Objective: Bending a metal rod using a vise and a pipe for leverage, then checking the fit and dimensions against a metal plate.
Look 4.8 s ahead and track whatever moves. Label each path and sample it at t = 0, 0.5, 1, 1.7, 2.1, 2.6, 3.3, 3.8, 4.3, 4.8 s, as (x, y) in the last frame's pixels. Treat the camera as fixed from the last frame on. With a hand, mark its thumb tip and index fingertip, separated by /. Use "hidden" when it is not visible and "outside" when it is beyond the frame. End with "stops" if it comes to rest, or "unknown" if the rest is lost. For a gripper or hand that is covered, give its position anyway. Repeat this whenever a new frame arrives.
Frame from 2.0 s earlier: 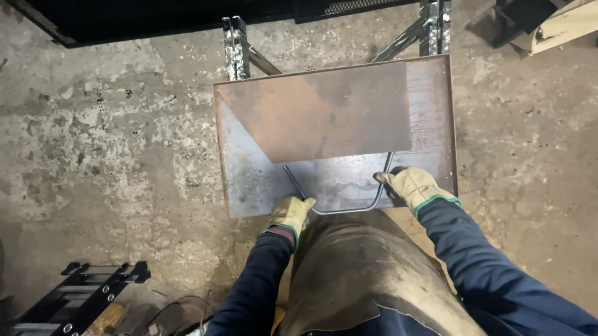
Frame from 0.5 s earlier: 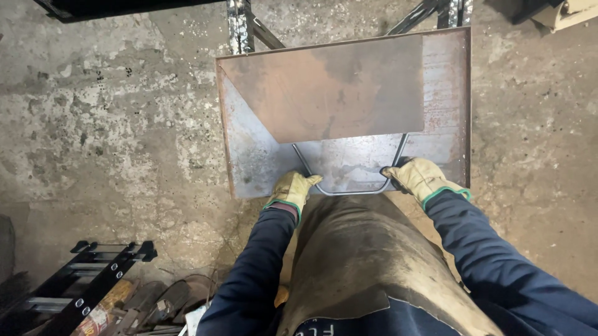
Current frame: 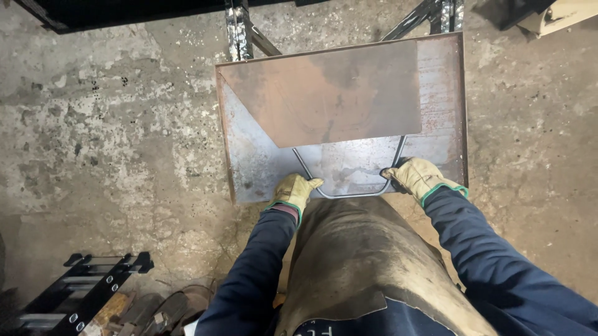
bent U-shaped metal rod: (354, 195) (356, 197) (351, 204) outside outside outside outside outside outside outside
left hand: (322, 180)/(304, 199) (325, 181)/(304, 189) (311, 207)/(310, 200) outside outside outside outside outside outside outside
right hand: (382, 170)/(402, 181) (386, 175)/(400, 180) (384, 178)/(395, 167) (306, 335)/(301, 325) outside outside outside outside outside outside

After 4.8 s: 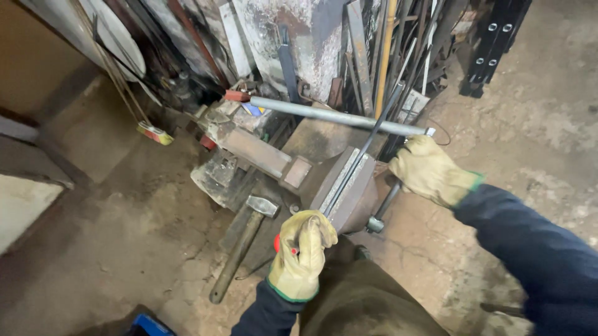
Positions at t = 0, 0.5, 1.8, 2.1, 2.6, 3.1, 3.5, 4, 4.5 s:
bent U-shaped metal rod: (345, 182) (347, 213) (321, 227) (329, 237) (332, 247) (334, 242) (332, 244) (315, 228) (317, 229)
galvanized steel pipe: (338, 117) (354, 134) hidden (477, 118) (517, 104) (443, 82) (406, 71) (358, 83) (357, 84)
steel vise handle: (393, 191) (384, 242) stops
left hand: (314, 231)/(325, 224) (306, 243)/(308, 231) (249, 251)/(273, 257) (253, 261)/(277, 267) (252, 271)/(276, 275) (263, 258)/(285, 265) (250, 262)/(275, 262) (217, 255)/(253, 249) (216, 263)/(251, 252)
right hand: (403, 178)/(399, 166) (395, 194)/(402, 193) unknown

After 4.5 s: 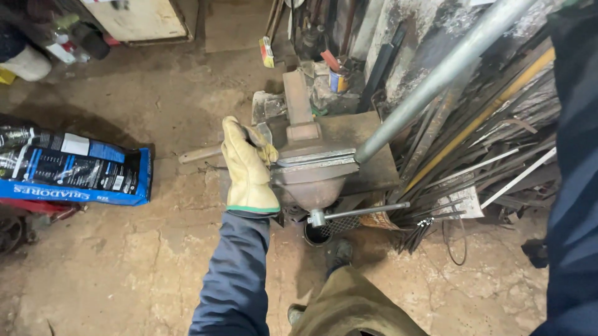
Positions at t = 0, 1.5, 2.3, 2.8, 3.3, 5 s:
bent U-shaped metal rod: (316, 161) (312, 158) (294, 167) (303, 160) (311, 157) (388, 179)
galvanized steel pipe: (439, 78) (516, 162) (370, 144) (375, 135) (453, 114) (453, 114)
steel vise handle: (363, 212) (363, 212) (363, 212) (363, 212) (349, 217) (324, 244)
left hand: (223, 121)/(252, 140) (222, 115)/(251, 135) (188, 131)/(221, 156) (196, 117)/(226, 140) (202, 126)/(233, 147) (318, 199)/(329, 178)
right hand: (577, 109)/(577, 105) (496, 134)/(514, 116) (406, 224)/(409, 203) (399, 241)/(398, 209) (393, 203)/(389, 217) (311, 263)/(316, 245)

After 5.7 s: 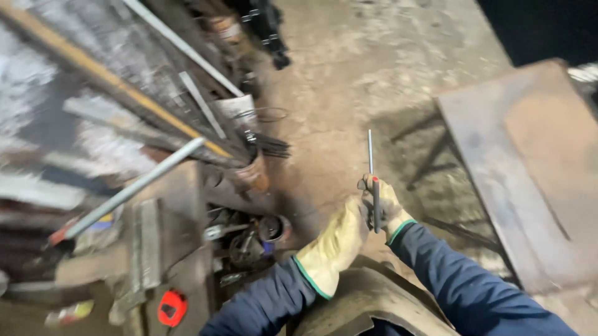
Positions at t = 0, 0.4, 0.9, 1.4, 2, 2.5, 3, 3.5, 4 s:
bent U-shaped metal rod: (373, 191) (446, 205) (432, 174) (437, 147) (445, 144) (454, 145) (449, 147) stops
left hand: (350, 200)/(382, 207) (458, 197)/(478, 210) (434, 128)/(420, 135) (448, 109)/(427, 110) (456, 109)/(434, 110) (462, 109)/(441, 109) (456, 111)/(434, 110) (447, 123)/(430, 122) (452, 119)/(433, 116)
right hand: (370, 181)/(369, 188) (426, 185)/(420, 182) (466, 183)/(453, 190) (472, 166)/(462, 182) (484, 164)/(475, 180) (484, 165)/(472, 174) (489, 163)/(476, 176) (482, 164)/(470, 182) (485, 169)/(473, 190)

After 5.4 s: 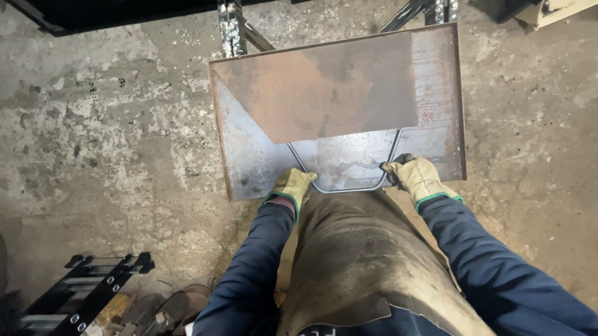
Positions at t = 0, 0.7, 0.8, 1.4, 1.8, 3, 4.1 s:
bent U-shaped metal rod: (350, 190) (353, 192) (352, 191) (352, 191) (352, 190) (323, 296) outside
left hand: (316, 173)/(310, 186) (316, 175)/(308, 191) (317, 175)/(308, 191) (308, 170)/(296, 185) (305, 170)/(295, 183) outside outside
right hand: (381, 165)/(394, 175) (379, 171)/(396, 189) (379, 171)/(394, 188) (384, 173)/(398, 185) (387, 171)/(392, 176) (305, 288)/(317, 290) outside

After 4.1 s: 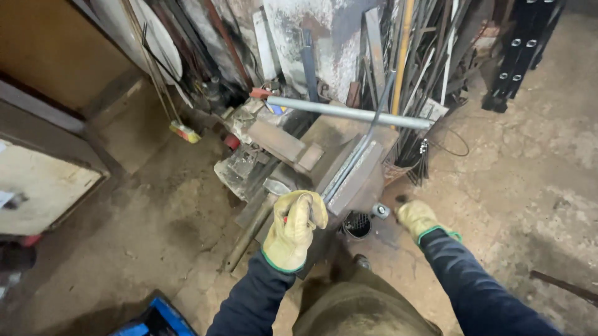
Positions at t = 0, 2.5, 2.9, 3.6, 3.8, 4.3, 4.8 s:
bent U-shaped metal rod: (348, 171) (400, 223) (314, 182) (316, 168) stops
wooden-handled hammer: (252, 227) (252, 227) (252, 227) (257, 212) (268, 214) (267, 226) (266, 228)
steel vise handle: (385, 212) (419, 262) (380, 198) (381, 182) stops
left hand: (306, 196)/(316, 217) (363, 317)/(356, 306) (292, 251)/(283, 228) (256, 230)/(242, 223) (271, 233)/(273, 235) (263, 248)/(270, 239) (260, 250)/(258, 232)
right hand: (401, 209)/(402, 207) (397, 136)/(394, 124) (383, 180)/(386, 161) (378, 111)/(379, 102) (386, 59)/(378, 67) (383, 48)/(370, 68) (415, 36)/(403, 55)

